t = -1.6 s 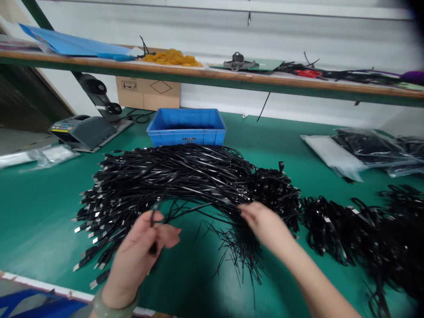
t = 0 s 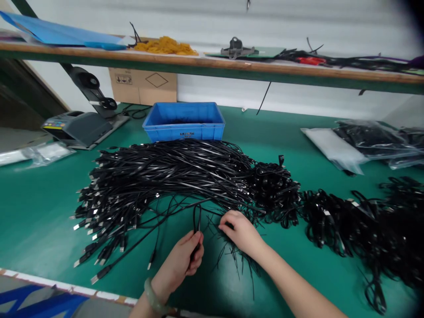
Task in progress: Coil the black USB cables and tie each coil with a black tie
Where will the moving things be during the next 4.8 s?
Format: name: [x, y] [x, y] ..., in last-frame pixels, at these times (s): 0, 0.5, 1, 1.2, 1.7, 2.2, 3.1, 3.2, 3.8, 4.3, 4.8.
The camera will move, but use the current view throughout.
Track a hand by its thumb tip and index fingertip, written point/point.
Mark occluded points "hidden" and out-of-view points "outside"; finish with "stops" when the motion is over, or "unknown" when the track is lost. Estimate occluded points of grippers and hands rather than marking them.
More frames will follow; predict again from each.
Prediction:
black USB cable: [196, 231] [204, 227] [213, 238] [212, 241] [210, 234] [211, 234] [275, 180] [277, 174] hidden hidden hidden
black twist tie: [219, 226] [203, 233] [209, 236] [210, 243] [211, 231] [215, 237] hidden hidden hidden hidden hidden
black USB cable: [189, 206] [189, 206] [189, 206] [189, 206] [189, 206] [189, 206] [189, 206] [189, 206] [204, 224] [155, 234] [210, 253]
left hand: [203, 231]/[201, 243] [208, 235]/[209, 239] [209, 234]/[210, 249] [213, 235]/[211, 249] [204, 226]/[216, 245] [212, 253]/[226, 255] [204, 223]/[207, 221] [193, 215]/[194, 210] [188, 231]/[189, 239] [147, 219]/[149, 204] [204, 251]/[207, 262]
right hand: [222, 227]/[222, 229] [207, 238]/[211, 219] [207, 237]/[212, 236] [211, 243]/[210, 242] [218, 229]/[213, 235] [218, 234]/[217, 239] [267, 183]/[265, 177] [278, 172]/[271, 167] [228, 218]/[224, 222] [242, 212]/[236, 213] [219, 237]/[211, 246]

